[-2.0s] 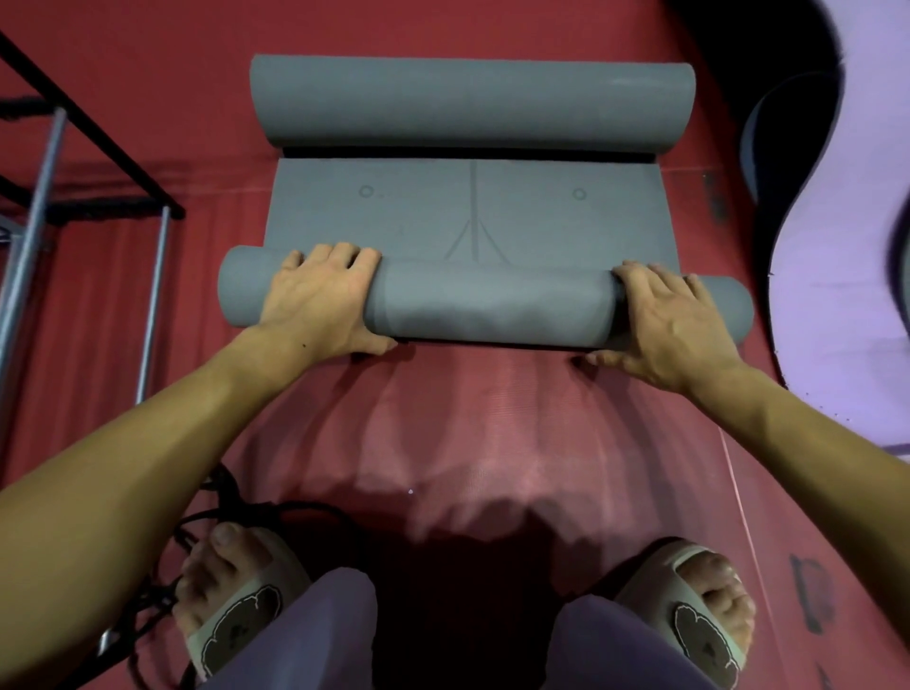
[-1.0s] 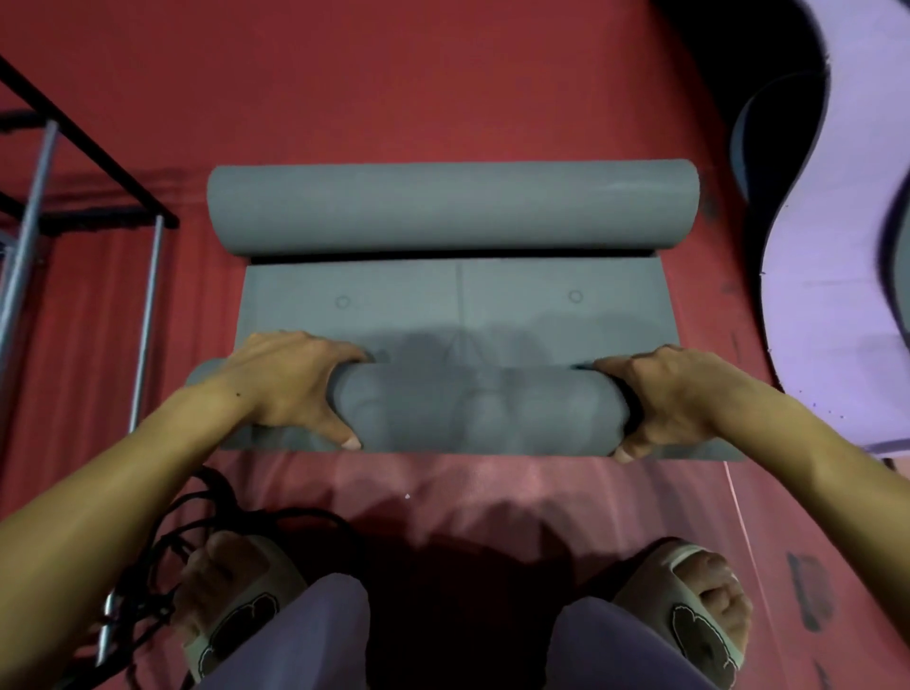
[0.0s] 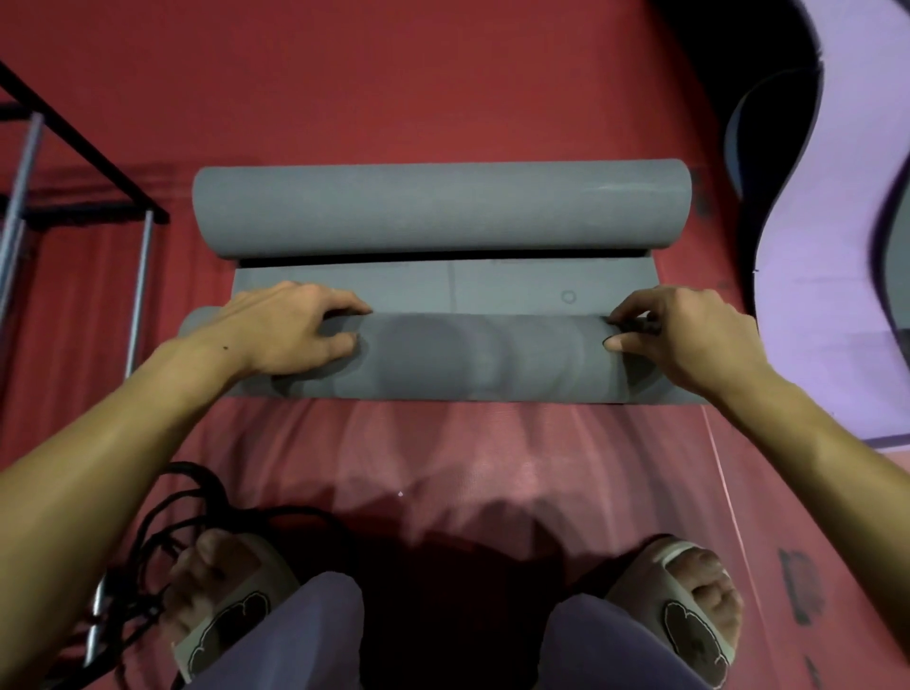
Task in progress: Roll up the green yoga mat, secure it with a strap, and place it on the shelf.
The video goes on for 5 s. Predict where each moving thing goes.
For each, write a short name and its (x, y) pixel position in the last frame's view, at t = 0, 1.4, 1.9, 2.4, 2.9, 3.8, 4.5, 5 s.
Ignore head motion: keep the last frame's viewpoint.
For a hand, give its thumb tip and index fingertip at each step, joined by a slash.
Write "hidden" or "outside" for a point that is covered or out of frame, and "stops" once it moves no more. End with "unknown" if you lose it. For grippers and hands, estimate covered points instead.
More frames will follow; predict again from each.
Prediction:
green yoga mat: (455, 330) (454, 302) (452, 378) (454, 335) (451, 338) (446, 302) (449, 287) (451, 278)
left hand: (369, 344)/(376, 308) (371, 388)/(346, 287) (368, 464)/(354, 363) (364, 390)/(358, 308) (357, 396)/(362, 309) (364, 292)/(374, 266) (382, 349)/(359, 249) (379, 347)/(356, 245)
right hand: (602, 340)/(610, 318) (572, 396)/(602, 287) (585, 459)/(593, 359) (587, 402)/(589, 313) (593, 407)/(571, 312) (594, 315)/(572, 281) (582, 274)/(570, 272) (550, 348)/(572, 243)

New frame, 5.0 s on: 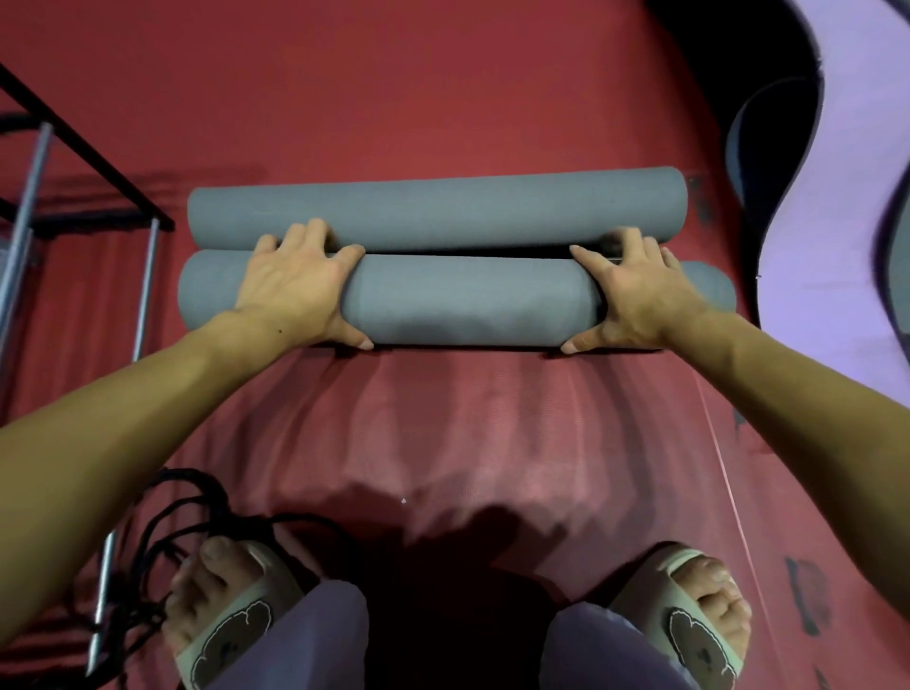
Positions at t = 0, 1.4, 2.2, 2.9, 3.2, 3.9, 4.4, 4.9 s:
green yoga mat: (455, 285) (457, 342) (458, 311) (466, 296) (464, 295) (463, 343) (465, 326) (470, 307)
left hand: (383, 354)/(360, 252) (376, 395)/(377, 296) (377, 303)/(374, 268) (378, 365)/(372, 263) (386, 361)/(374, 269) (384, 410)/(389, 297) (385, 350)/(383, 270) (377, 309)/(368, 259)
right hand: (554, 355)/(575, 250) (588, 412)/(575, 306) (595, 329)/(584, 286) (573, 319)/(572, 253) (550, 371)/(552, 264) (573, 420)/(553, 320) (574, 358)/(578, 290) (572, 311)/(572, 269)

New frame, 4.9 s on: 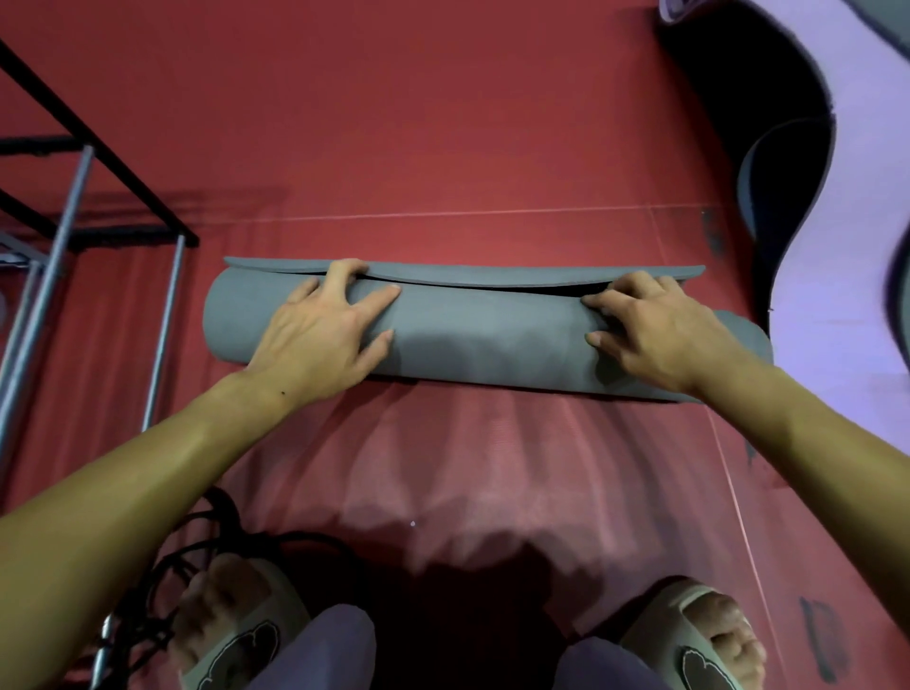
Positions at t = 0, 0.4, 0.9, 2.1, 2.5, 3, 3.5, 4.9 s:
green yoga mat: (486, 333) (485, 313) (486, 304) (472, 373) (469, 365) outside hidden hidden
left hand: (397, 332)/(389, 283) (404, 363)/(389, 265) (389, 368)/(385, 259) (386, 388)/(350, 378) (363, 362)/(371, 371) unknown
right hand: (588, 340)/(587, 298) (592, 302)/(595, 286) (564, 376)/(586, 276) (476, 406)/(476, 333) (473, 409)/(477, 323) unknown

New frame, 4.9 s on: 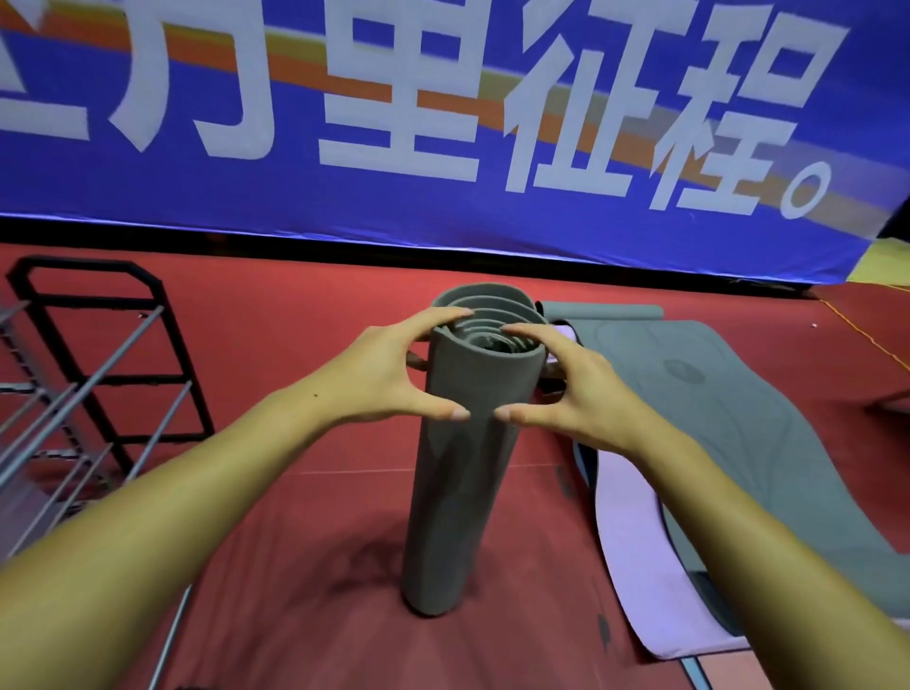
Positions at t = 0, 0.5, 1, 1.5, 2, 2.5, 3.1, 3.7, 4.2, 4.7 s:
green yoga mat: (464, 455) (460, 466) (456, 463) (462, 462) (436, 423) (439, 479) (415, 525) (417, 529) (430, 516) (452, 493)
black elastic strap: outside outside outside outside outside outside outside outside (375, 498) (487, 386)
left hand: (463, 419)/(474, 314) (473, 431)/(477, 320) (482, 429)/(489, 320) (496, 418)/(491, 333) (425, 435)/(412, 357) (424, 473)/(421, 426) outside (313, 680)/(303, 684) (389, 450)/(382, 453) (466, 383)/(457, 375)
right hand: (497, 414)/(502, 330) (502, 424)/(504, 333) (520, 430)/(513, 333) (501, 421)/(497, 341) (456, 466)/(448, 392) (450, 465)/(463, 425) (426, 590)/(433, 519) (438, 603)/(438, 530) (450, 532)/(462, 489) (478, 436)/(512, 386)

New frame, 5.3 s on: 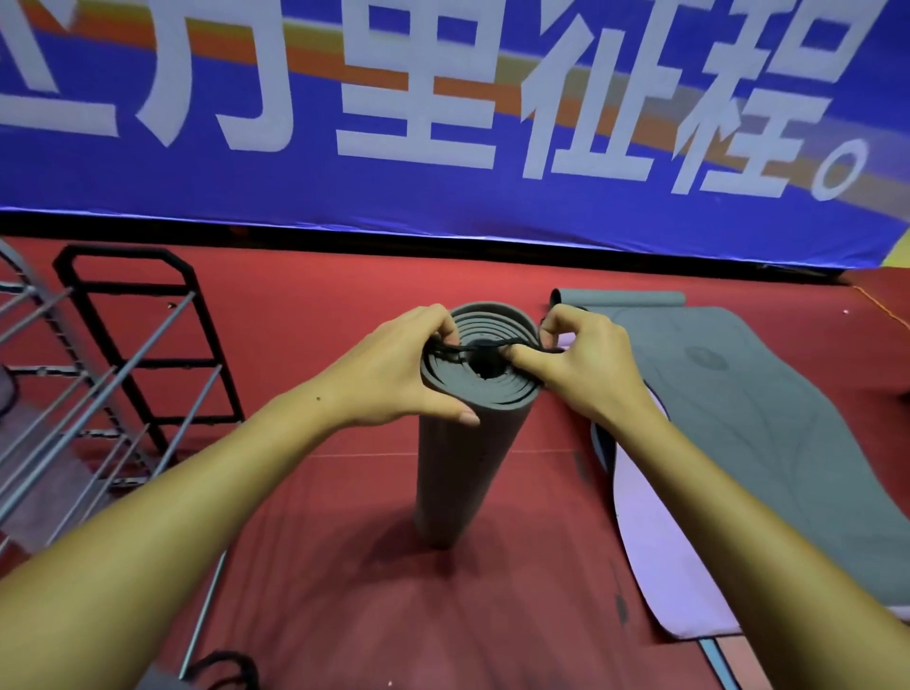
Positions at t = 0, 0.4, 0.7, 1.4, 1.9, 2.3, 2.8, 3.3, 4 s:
green yoga mat: (466, 427) (466, 417) (464, 405) (469, 396) (468, 396) (467, 399) (455, 298) (317, 80) hidden
black elastic strap: (483, 346) (477, 341) (466, 373) (470, 398) (462, 421) (462, 424) (445, 324) (301, 136) hidden
left hand: (476, 419)/(454, 348) (468, 379)/(427, 353) (448, 364)/(409, 372) (457, 409)/(428, 406) (454, 428)/(424, 397) (459, 451)/(440, 398) (439, 362)/(421, 307) (301, 261)/(263, 131) unknown
right hand: (506, 349)/(553, 355) (524, 357)/(540, 365) (498, 388)/(513, 393) (499, 405)/(507, 417) (484, 435)/(502, 414) (462, 444)/(491, 400) (440, 398)/(487, 328) (322, 302)/(398, 190) outside

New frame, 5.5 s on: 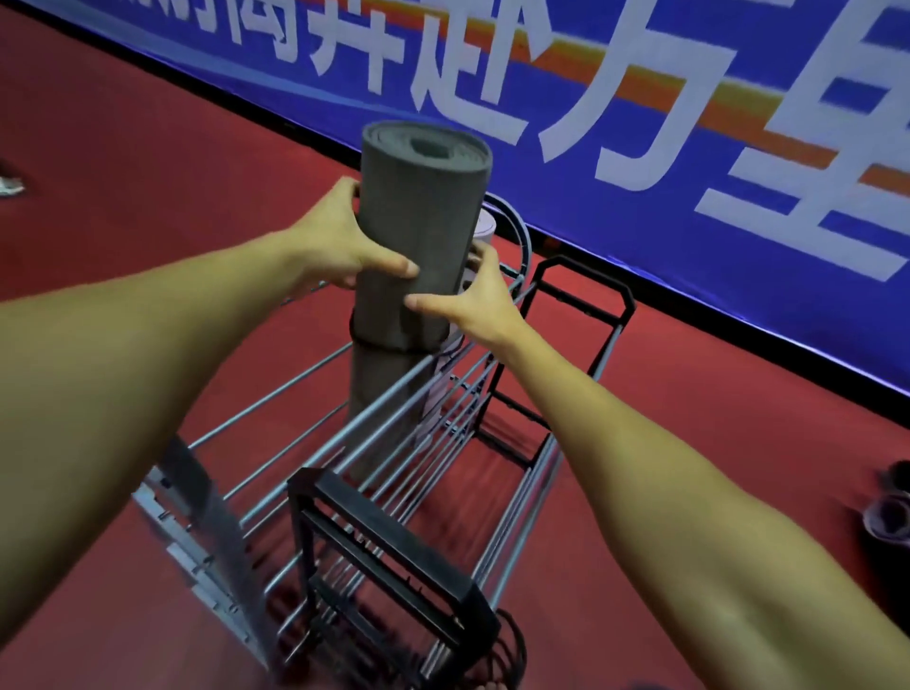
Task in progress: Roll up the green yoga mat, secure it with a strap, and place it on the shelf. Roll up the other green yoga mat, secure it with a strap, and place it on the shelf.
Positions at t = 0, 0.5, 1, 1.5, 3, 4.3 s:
green yoga mat: (405, 306) (401, 347) (397, 348) (436, 382) hidden hidden
black elastic strap: (395, 349) (388, 389) (385, 386) (433, 403) hidden hidden
green yoga mat: (900, 475) (900, 475) (900, 475) (900, 475) outside outside
left hand: (420, 273)/(381, 207) (415, 343)/(373, 285) (420, 293)/(357, 216) (567, 298)/(550, 243) outside outside
right hand: (409, 307)/(461, 252) (413, 336)/(454, 277) (430, 311)/(476, 252) (638, 348)/(669, 286) outside outside

